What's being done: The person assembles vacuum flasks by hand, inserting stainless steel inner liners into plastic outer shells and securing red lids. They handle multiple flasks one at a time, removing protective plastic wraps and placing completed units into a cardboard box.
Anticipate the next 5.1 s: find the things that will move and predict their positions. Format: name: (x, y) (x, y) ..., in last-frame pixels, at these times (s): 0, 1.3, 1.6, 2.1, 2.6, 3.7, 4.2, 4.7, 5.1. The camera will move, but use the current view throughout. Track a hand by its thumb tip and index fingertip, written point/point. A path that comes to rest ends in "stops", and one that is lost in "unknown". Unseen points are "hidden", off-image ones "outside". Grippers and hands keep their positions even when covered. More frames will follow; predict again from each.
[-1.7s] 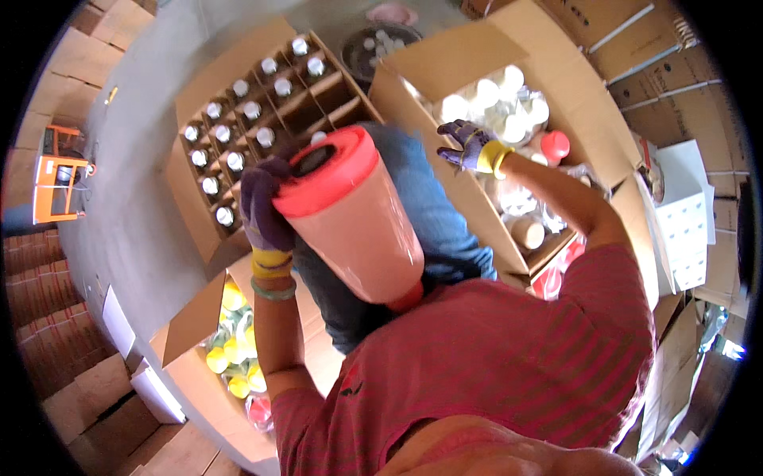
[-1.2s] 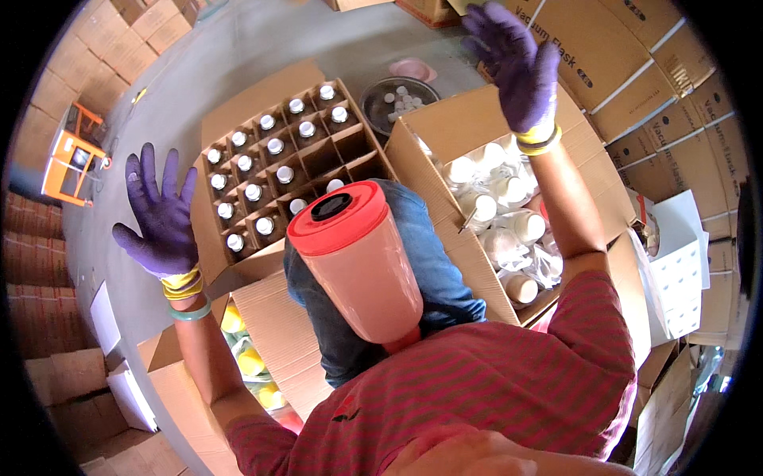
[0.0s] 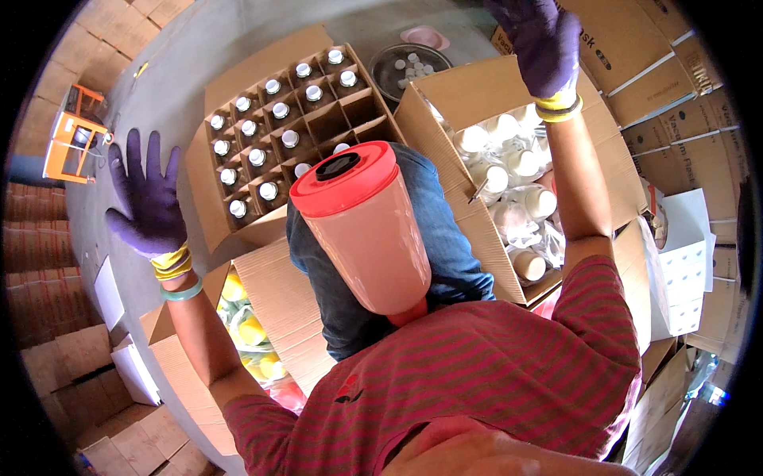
pink vacuum flask with red base: (364, 232) (364, 232) (367, 234) (357, 237) (366, 218) (358, 233) (356, 226) (356, 229) (345, 228)
left hand: (101, 217)/(114, 144) (275, 199)/(280, 131) (292, 171)/(333, 162) (319, 182)/(330, 157) (275, 195)/(289, 173) (309, 185)/(312, 150) (314, 179)/(314, 126) (298, 170)/(291, 133) (269, 182)/(281, 129)
right hand: (566, 5)/outside (432, 150)/(390, 60) (375, 163)/(343, 165) (344, 215)/(323, 188) (381, 137)/(350, 150) (365, 154)/(338, 169) (379, 140)/(342, 152) (354, 126)/(324, 149) (364, 152)/(323, 155)

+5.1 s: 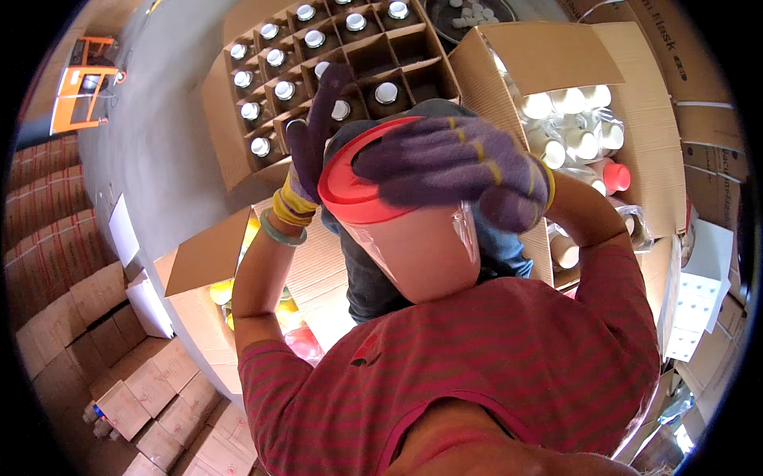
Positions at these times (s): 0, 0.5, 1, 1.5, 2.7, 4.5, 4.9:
pink vacuum flask with red base: (403, 212) (415, 205) (402, 213) (423, 212) (423, 216) (412, 216) (428, 257)
left hand: (310, 147)/(328, 69) (294, 151)/(351, 46) (302, 150)/(361, 56) (392, 194)/(381, 185) (387, 134)/(403, 156) (326, 169)/(352, 150) (342, 309)/(361, 258)
right hand: (452, 131)/(389, 119) (462, 141)/(407, 103) (431, 143)/(393, 126) (480, 155)/(432, 149) (476, 210)/(390, 104) (506, 134)/(496, 74) (527, 171)/(528, 146)

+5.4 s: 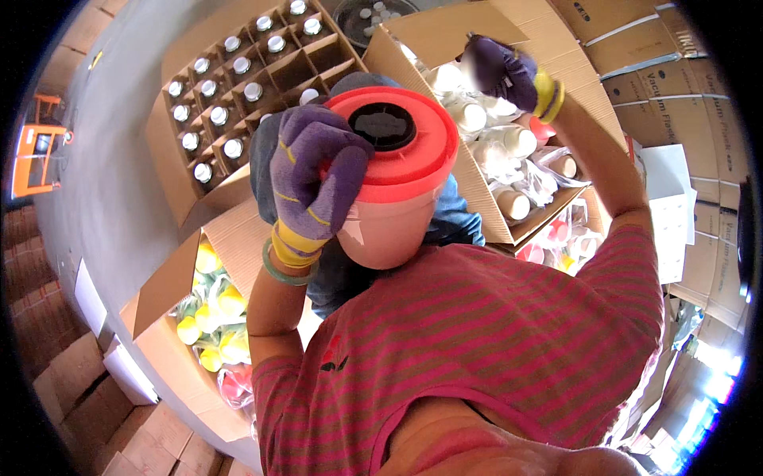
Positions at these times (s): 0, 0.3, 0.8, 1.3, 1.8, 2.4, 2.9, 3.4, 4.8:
pink vacuum flask with red base: (389, 174) (396, 170) (391, 175) (418, 176) (414, 177) (406, 180) (413, 175) (415, 173) (425, 160)
metal T-handle wrench: (469, 52) (427, 95) (407, 126) (413, 92) (431, 128) (428, 138) (397, 105) (424, 79) (442, 106)
left hand: (350, 160)/(354, 152) (358, 152)/(366, 140) (348, 208)/(359, 160) (435, 170)/(423, 126) (385, 182)/(386, 155) (361, 206)/(365, 173) (412, 172)/(390, 141) (412, 176)/(391, 146) (452, 139)/(430, 103)
right hand: (479, 46)/(473, 58) (431, 107)/(416, 88) (417, 141)/(388, 120) (406, 98)/(424, 83) (429, 127)/(431, 100) (424, 150)/(416, 115) (404, 114)/(427, 97) (451, 129)/(445, 89) (415, 85)/(433, 99)

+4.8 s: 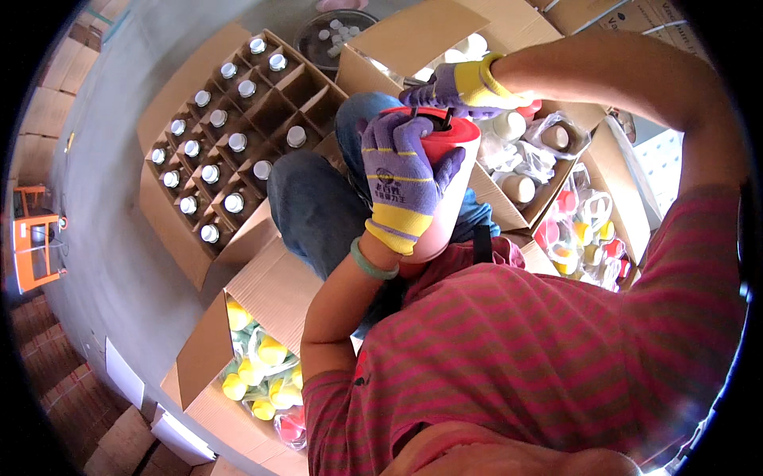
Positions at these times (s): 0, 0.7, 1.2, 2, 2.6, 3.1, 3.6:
pink vacuum flask with red base: (436, 181) (445, 195) (432, 174) (438, 188) (441, 182) (423, 169) (397, 175)
metal T-handle wrench: (434, 118) (481, 150) (421, 113) (460, 141) (460, 145) (393, 107) (437, 113)
left hand: (456, 153)/(428, 123) (448, 232)/(428, 183) (440, 168)/(414, 138) (440, 208)/(410, 170) (437, 214)/(411, 174) (414, 154)/(389, 137) (336, 169)/(338, 153)
right hand: (404, 104)/(423, 112) (488, 157)/(461, 133) (426, 139)/(415, 108) (434, 144)/(415, 112) (420, 145)/(402, 124) (393, 132)/(403, 115) (433, 118)/(444, 105)

